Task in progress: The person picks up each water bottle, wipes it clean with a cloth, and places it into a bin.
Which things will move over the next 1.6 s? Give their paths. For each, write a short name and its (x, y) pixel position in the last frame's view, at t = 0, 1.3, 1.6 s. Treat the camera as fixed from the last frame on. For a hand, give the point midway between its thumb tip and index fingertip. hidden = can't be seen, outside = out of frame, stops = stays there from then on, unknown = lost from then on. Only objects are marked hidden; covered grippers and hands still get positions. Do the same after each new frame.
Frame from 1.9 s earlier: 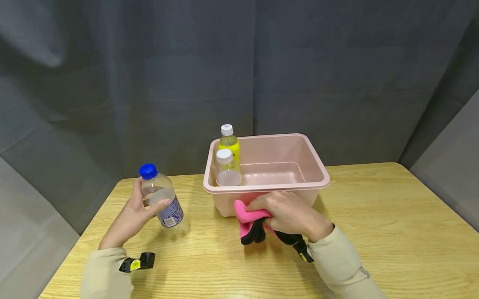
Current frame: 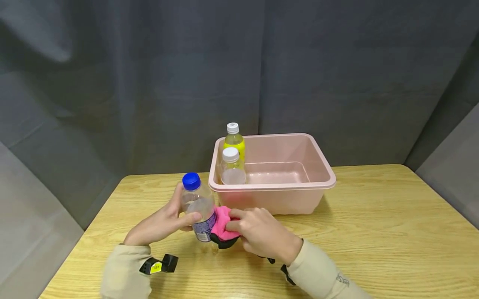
pink cloth with black trim: (226, 228) (221, 196) hidden
right hand: (245, 230) (232, 196) unknown

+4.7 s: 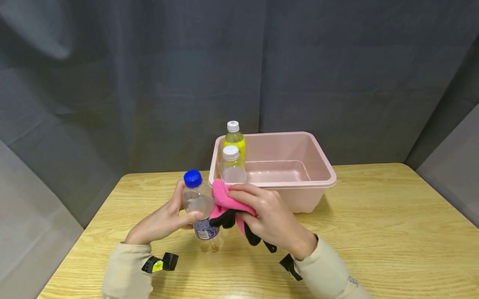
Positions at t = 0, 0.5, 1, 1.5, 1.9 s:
pink cloth with black trim: (232, 208) (225, 201) (230, 240) (231, 234) hidden
right hand: (240, 201) (238, 202) (246, 239) (244, 230) unknown

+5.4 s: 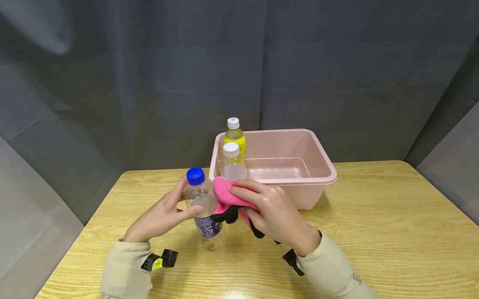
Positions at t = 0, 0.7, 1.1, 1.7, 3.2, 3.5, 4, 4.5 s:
pink cloth with black trim: (234, 200) (230, 202) (232, 237) (234, 207) (232, 235) (231, 214) (232, 191) (228, 220)
right hand: (243, 198) (241, 204) (250, 234) (241, 203) (251, 233) (242, 210) (242, 191) (246, 224)

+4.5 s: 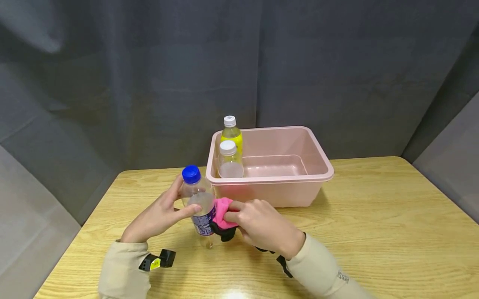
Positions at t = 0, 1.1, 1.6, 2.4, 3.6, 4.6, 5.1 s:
pink cloth with black trim: (225, 218) (230, 202) (233, 195) (225, 196) (227, 192) (232, 232) (230, 206)
right hand: (244, 222) (239, 201) (242, 192) (235, 200) (238, 192) (250, 232) (240, 206)

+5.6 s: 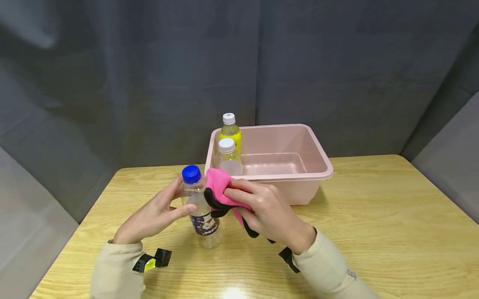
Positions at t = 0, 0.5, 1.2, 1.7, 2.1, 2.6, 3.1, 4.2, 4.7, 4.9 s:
pink cloth with black trim: (226, 194) (227, 215) (230, 222) (227, 195) (228, 207) (230, 233) (227, 212) (230, 232) (229, 219) (229, 201)
right hand: (235, 199) (242, 217) (244, 220) (237, 196) (239, 210) (248, 232) (241, 212) (247, 229) (243, 218) (239, 204)

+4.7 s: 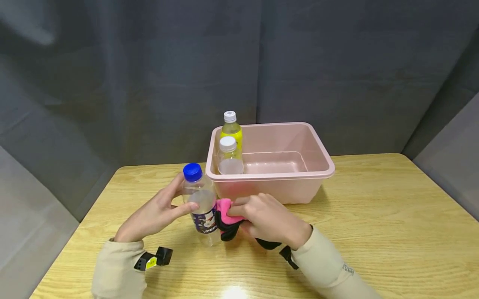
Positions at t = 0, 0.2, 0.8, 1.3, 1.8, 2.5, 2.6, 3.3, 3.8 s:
pink cloth with black trim: (230, 218) (230, 200) (261, 215) (299, 236) (302, 242) (312, 245) stops
right hand: (245, 216) (241, 202) (272, 213) (306, 231) (302, 233) (321, 159) stops

